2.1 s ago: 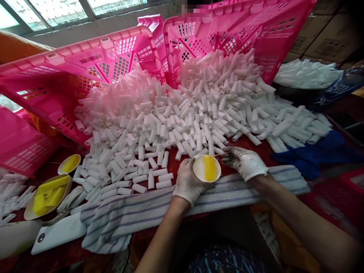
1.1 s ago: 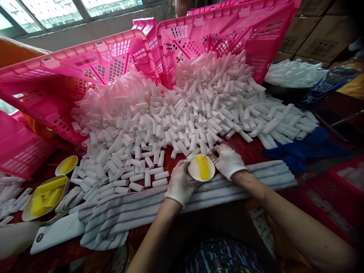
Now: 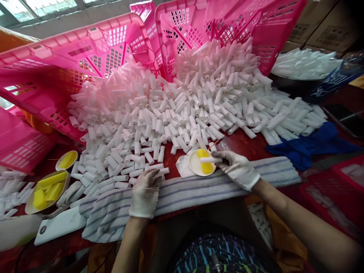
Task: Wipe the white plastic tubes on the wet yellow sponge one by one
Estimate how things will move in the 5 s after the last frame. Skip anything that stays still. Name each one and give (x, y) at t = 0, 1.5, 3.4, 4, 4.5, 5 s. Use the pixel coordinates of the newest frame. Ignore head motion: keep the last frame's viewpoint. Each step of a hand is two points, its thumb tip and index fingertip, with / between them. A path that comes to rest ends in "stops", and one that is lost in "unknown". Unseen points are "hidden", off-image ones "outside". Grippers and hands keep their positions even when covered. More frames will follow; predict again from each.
white plastic tube: (210, 160) (220, 159) hidden hidden hidden hidden
white plastic tube: (162, 172) (182, 160) hidden hidden hidden hidden
white plastic tube: hidden hidden (221, 154) (210, 160) (212, 165) (221, 170)
left hand: (159, 176)/(159, 170) (186, 159)/(182, 157) (165, 162)/(167, 158) (182, 165)/(175, 166) (184, 167)/(180, 161) (190, 165)/(186, 161)
right hand: (213, 162)/(211, 153) (227, 156)/(225, 154) (222, 150)/(217, 146) (214, 161)/(211, 155) (214, 167)/(211, 159) (225, 165)/(225, 163)

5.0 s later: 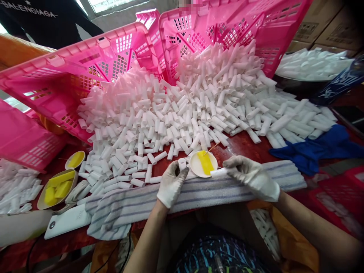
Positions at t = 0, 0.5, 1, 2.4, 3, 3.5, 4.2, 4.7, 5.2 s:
white plastic tube: (221, 173) (219, 186) hidden hidden hidden hidden hidden hidden hidden
white plastic tube: (182, 165) (208, 187) hidden hidden hidden hidden hidden hidden hidden
white plastic tube: hidden hidden hidden (212, 160) (213, 166) (213, 169) (233, 192) (259, 203) hidden
white plastic tube: hidden hidden hidden (184, 166) (183, 165) (187, 171) (226, 192) (252, 203) hidden
left hand: (190, 168)/(187, 163) (209, 172)/(212, 187) (168, 179)/(171, 170) (186, 170)/(185, 162) (187, 166)/(185, 161) (196, 171)/(190, 168) (233, 185)/(230, 194) (256, 199)/(253, 206) (162, 158)/(161, 153)
right hand: (225, 168)/(226, 166) (220, 177)/(225, 185) (271, 148)/(276, 148) (215, 161)/(212, 154) (216, 169)/(215, 163) (218, 173)/(220, 171) (239, 178)/(244, 193) (264, 186)/(261, 195) (235, 140)/(230, 140)

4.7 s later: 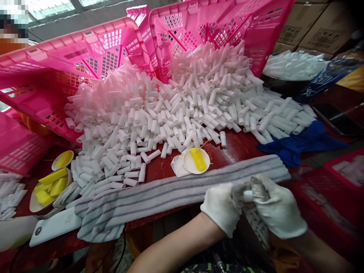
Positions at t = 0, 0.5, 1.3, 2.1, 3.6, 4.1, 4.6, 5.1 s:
white plastic tube: hidden hidden (203, 155) (206, 162) (218, 174) (250, 194) hidden hidden
white plastic tube: hidden hidden (176, 163) (173, 166) (199, 178) (237, 196) hidden hidden
left hand: (246, 192)/(243, 199) (156, 157)/(155, 152) (177, 166)/(176, 159) (180, 163)/(172, 162) (207, 171)/(204, 179) (228, 183)/(226, 190) (147, 161)/(152, 154) (155, 157)/(160, 152)
right hand: (252, 179)/(250, 188) (226, 137)/(222, 137) (205, 155)/(204, 152) (208, 165)/(205, 158) (218, 170)/(220, 172) unknown

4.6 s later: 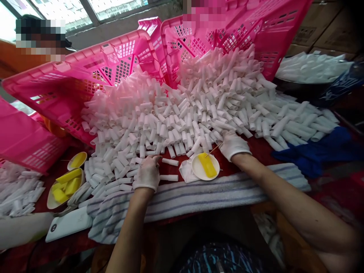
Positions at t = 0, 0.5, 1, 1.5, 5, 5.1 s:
white plastic tube: hidden (221, 161) (214, 164) (214, 169) hidden hidden
white plastic tube: hidden hidden (157, 159) (184, 174) hidden hidden
left hand: (155, 164)/(160, 157) (162, 160)/(167, 155) (162, 157)/(158, 154) (188, 175)/(185, 167) (173, 166)/(171, 162) (176, 168)/(172, 163)
right hand: (217, 140)/(219, 134) (225, 154)/(220, 154) (217, 165)/(214, 158) (217, 170)/(214, 168) unknown

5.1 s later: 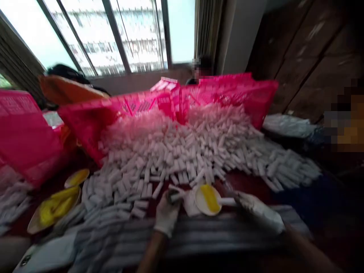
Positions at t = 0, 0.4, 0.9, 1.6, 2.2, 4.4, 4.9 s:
white plastic tube: (228, 202) (215, 194) (216, 203) (217, 207) (226, 207) hidden hidden
white plastic tube: (177, 196) (180, 204) hidden hidden hidden hidden hidden
white plastic tube: hidden hidden hidden hidden hidden (179, 208) (201, 203)
left hand: (180, 200)/(177, 194) (183, 206)/(182, 199) (147, 200)/(146, 192) (161, 204)/(164, 198) (185, 198)/(182, 194) (163, 202)/(160, 195) (163, 204)/(162, 194)
right hand: (233, 200)/(225, 202) (218, 194)/(215, 191) (222, 205)/(218, 199) (222, 209)/(218, 204) (231, 205)/(229, 201) (192, 206)/(185, 201) (169, 211)/(165, 210)

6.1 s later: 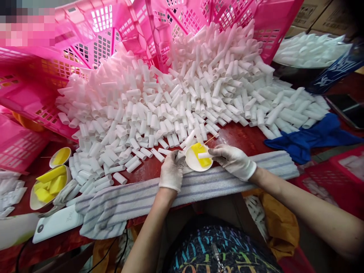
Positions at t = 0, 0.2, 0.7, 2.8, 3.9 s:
white plastic tube: hidden hidden hidden (180, 149) (207, 157)
left hand: (183, 157)/(179, 152) (181, 156)/(178, 151) (185, 161)/(180, 157) (155, 156)/(157, 152) (179, 166)/(179, 159)
right hand: (210, 155)/(207, 153) (211, 159)/(207, 152) (212, 163)/(210, 161) (182, 153)/(181, 148) (211, 156)/(207, 151)

